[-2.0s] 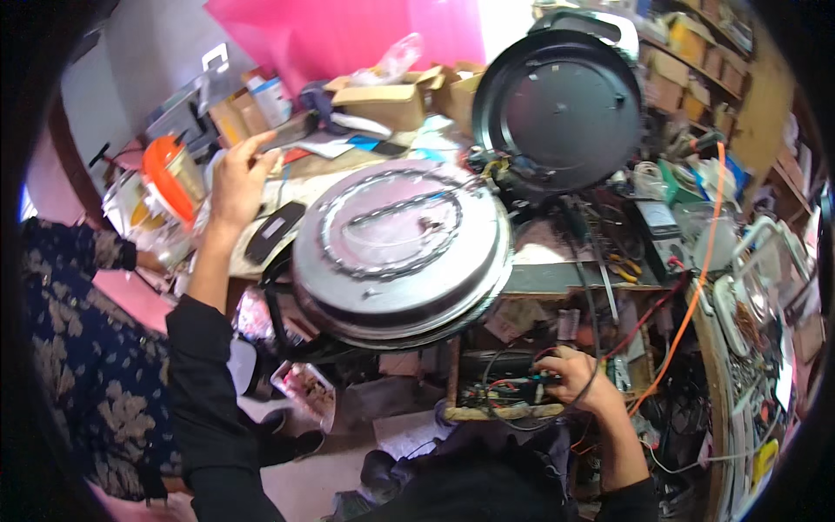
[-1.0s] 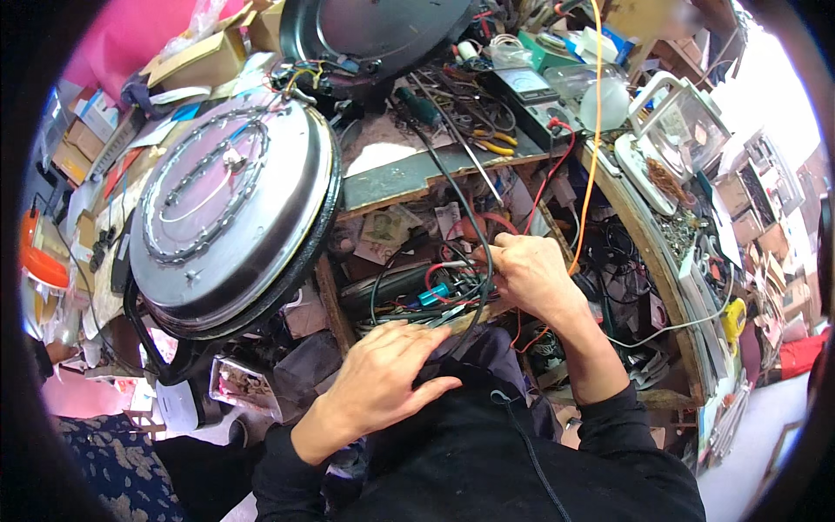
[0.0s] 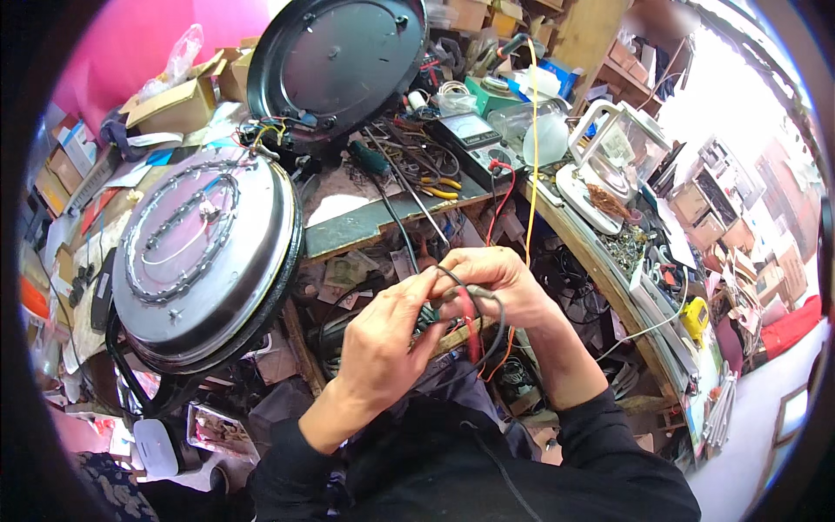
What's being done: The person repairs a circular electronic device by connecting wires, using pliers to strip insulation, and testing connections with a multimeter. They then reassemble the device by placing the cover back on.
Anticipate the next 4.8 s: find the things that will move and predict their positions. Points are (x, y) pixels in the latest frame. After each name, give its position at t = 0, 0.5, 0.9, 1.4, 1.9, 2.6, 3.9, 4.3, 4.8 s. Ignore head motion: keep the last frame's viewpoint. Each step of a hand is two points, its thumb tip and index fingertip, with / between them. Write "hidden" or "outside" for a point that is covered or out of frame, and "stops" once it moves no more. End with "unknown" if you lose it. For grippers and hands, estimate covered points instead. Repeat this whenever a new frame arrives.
red multimeter test probe: (447, 295) (266, 361) (106, 441) (96, 393) (247, 309) (121, 376) (184, 217) (191, 208) (200, 179)
black multimeter test probe: (444, 277) (581, 198) (588, 110) (460, 159) (371, 370) (514, 169) (442, 172) (437, 190) (425, 191)
left hand: (436, 320)/(432, 273) (284, 368)/(258, 318) (101, 427)/(78, 372) (102, 375)/(88, 337) (243, 339)/(226, 290) (118, 336)/(102, 305) (181, 243)/(182, 215) (194, 225)/(196, 202) (207, 187)/(207, 169)
right hand: (447, 311)/(434, 295) (550, 187)/(545, 161) (634, 90)/(585, 80) (470, 178)/(472, 168) (374, 402)/(279, 267) (579, 117)/(532, 160) (461, 184)/(453, 168) (442, 205)/(436, 181) (423, 203)/(418, 181)

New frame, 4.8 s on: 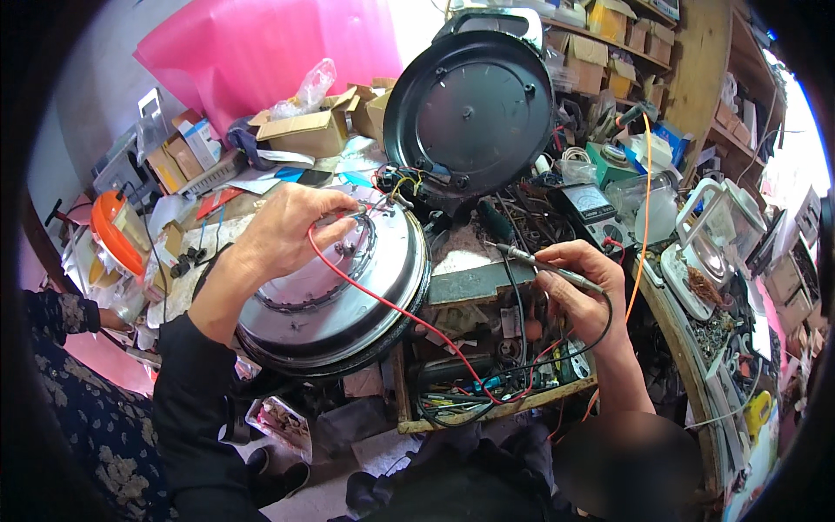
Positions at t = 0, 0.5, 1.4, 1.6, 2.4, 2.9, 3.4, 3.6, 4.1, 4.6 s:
red multimeter test probe: (343, 215) (404, 208) (420, 377) (475, 375) (528, 282) (537, 282) (515, 260) (498, 243) (445, 174) (434, 165)
black multimeter test probe: (545, 268) (482, 261) (454, 317) (423, 315) (344, 125) (376, 158) (381, 157) (386, 144) stops
left hand: (349, 224)/(350, 207) (386, 235)/(406, 207) (434, 382)/(447, 293) (412, 367)/(440, 320) (351, 149)/(363, 143) (377, 165)/(385, 162) (392, 164)/(391, 166) (404, 149)/(401, 153) (415, 153)/(411, 156) (411, 156)/(408, 158)
right hand: (542, 278)/(541, 257) (479, 272)/(468, 249) (446, 346)/(449, 328) (440, 362)/(464, 345) (515, 305)/(531, 293) (551, 327)/(539, 319) (528, 297)/(524, 258) (514, 271)/(509, 244) (466, 192)/(465, 183) (455, 178)/(452, 170)

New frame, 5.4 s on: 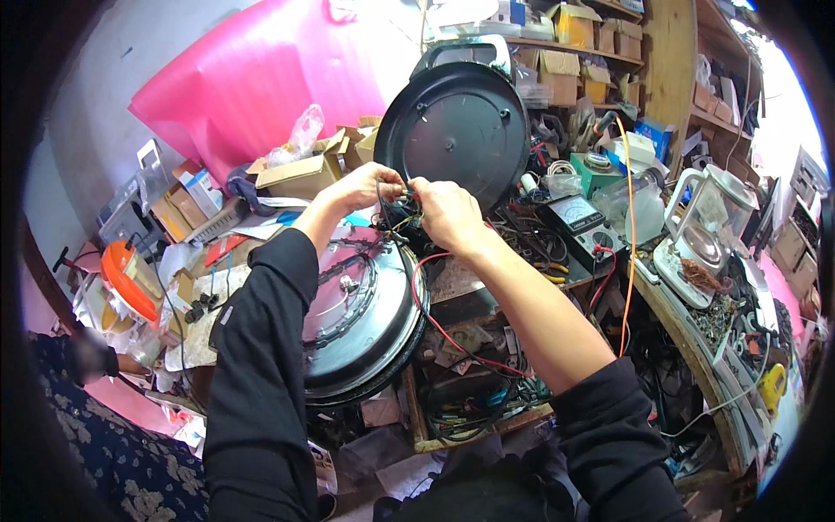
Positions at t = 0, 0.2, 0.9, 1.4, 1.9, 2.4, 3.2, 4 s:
red multimeter test probe: (417, 197) (414, 197) (412, 194) (409, 195) (410, 192) (404, 192) (408, 196) (482, 240)
black multimeter test probe: (382, 184) (380, 185) (372, 180) (352, 220) (352, 226) (343, 227) (354, 224) (340, 279)
left hand: (406, 191)/(404, 195) (403, 193)/(401, 197) (388, 177)/(384, 182) (377, 220)/(372, 227) (373, 228)/(372, 233) (368, 222)/(368, 237) (377, 229)/(374, 237) (364, 281)/(370, 261)
right hand: (427, 203)/(421, 190) (422, 206)/(408, 189) (419, 204)/(409, 194) (418, 202)/(408, 194) (418, 205)/(411, 199) (411, 205)/(408, 201) (420, 205)/(411, 195) (473, 248)/(471, 242)

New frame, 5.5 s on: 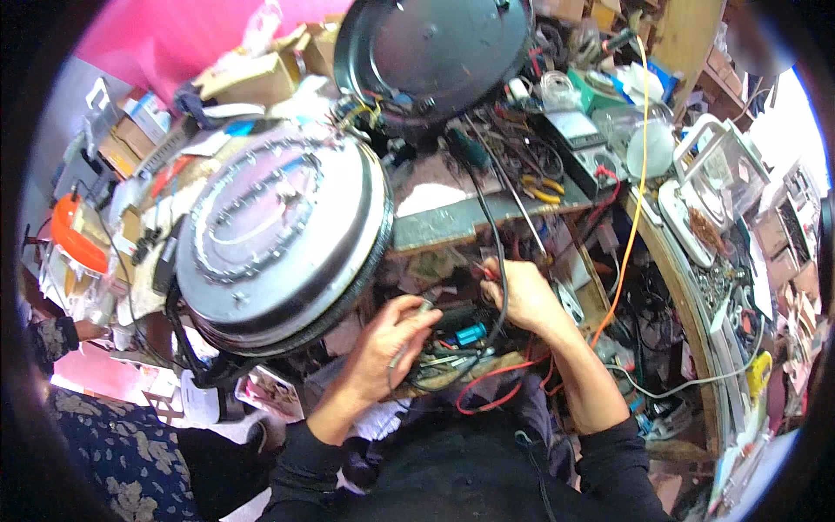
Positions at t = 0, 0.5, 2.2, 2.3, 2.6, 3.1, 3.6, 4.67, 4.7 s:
red multimeter test probe: (489, 274) (472, 266) (466, 270) (464, 273) (469, 266) stops
black multimeter test probe: (410, 333) (434, 301) (403, 325) (403, 328) (417, 313) (434, 323) (411, 292) (425, 287) (425, 287)
black power plug with cord: (459, 315) (461, 287) (435, 290) (435, 293) (443, 283) stops
left hand: (425, 335)/(439, 316) (433, 321)/(454, 289) (425, 314)/(423, 296) (424, 315)/(425, 297) (418, 316)/(434, 277) (423, 331)/(453, 301) (414, 294)/(419, 273) (440, 292)/(436, 277) (441, 292)/(437, 277)
right hand: (485, 285)/(487, 273) (456, 277)/(459, 257) (449, 284)/(449, 284) (447, 292)/(443, 284) (453, 282)/(446, 269) (458, 277)/(450, 270) (453, 287)/(442, 271) stops

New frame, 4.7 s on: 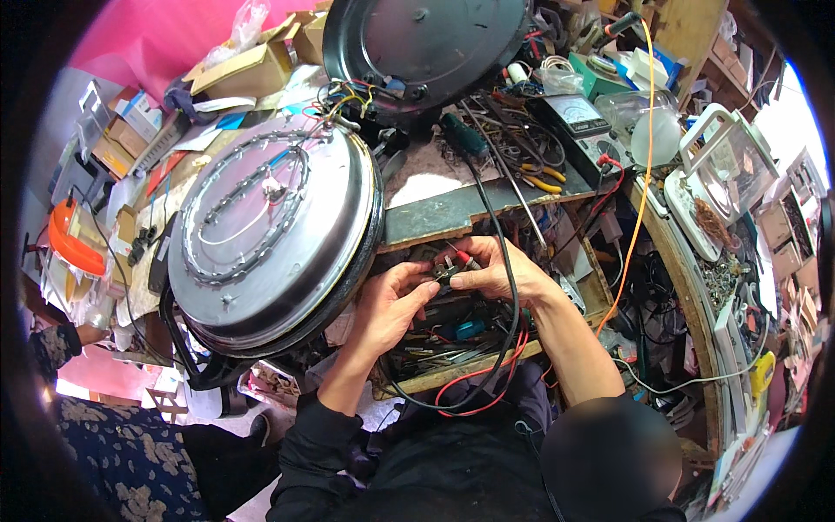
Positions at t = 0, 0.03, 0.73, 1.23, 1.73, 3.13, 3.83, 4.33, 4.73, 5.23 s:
red multimeter test probe: (467, 260) (467, 259) (494, 251) (474, 193) (336, 119) (315, 101) (376, 168) (451, 245) (457, 244) (450, 244)
right hand: (452, 286)/(440, 260) (451, 285)/(441, 259) (489, 260)/(492, 258) (483, 214)/(462, 186) (359, 128)/(360, 130) (322, 134)/(330, 136) (382, 198)/(390, 169) (449, 290)/(456, 254) (452, 291)/(458, 256) (444, 278)/(457, 246)

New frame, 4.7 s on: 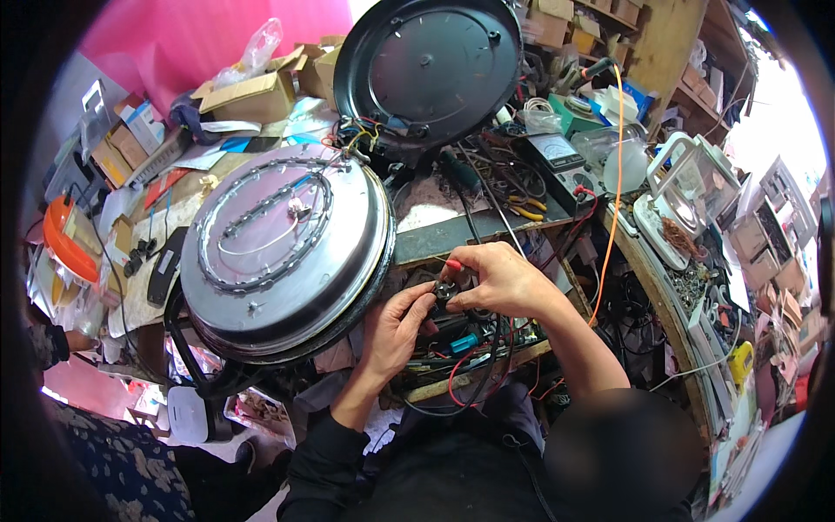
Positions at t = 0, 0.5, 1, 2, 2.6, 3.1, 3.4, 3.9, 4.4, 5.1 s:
red multimeter test probe: (455, 265) (451, 264) (355, 151) (334, 130) (335, 138) (401, 92) (429, 4) (380, 99) (368, 104) (381, 89)
black multimeter test probe: (415, 308) (420, 306) (430, 314) (415, 314) (425, 313) (424, 309) (428, 286) stops
black power plug with cord: (444, 292) (444, 296) (457, 304) (446, 305) (454, 302) (451, 302) (450, 287) (447, 280) stops
left hand: (428, 299)/(435, 286) (438, 300)/(443, 294) (444, 305)/(442, 296) (433, 303)/(435, 297) (442, 303)/(441, 295) (440, 299)/(440, 291) (442, 278)/(451, 283) (438, 279)/(442, 275) (439, 279)/(444, 272) (441, 278)/(446, 268)
right hand: (452, 306)/(456, 275) (447, 292)/(456, 266) (372, 160)/(374, 157) (342, 154)/(348, 158) (356, 152)/(352, 150) (408, 98)/(403, 86) (421, 14)/(415, 13) (378, 112)/(378, 112) (376, 116)/(370, 119) (372, 115)/(369, 107)

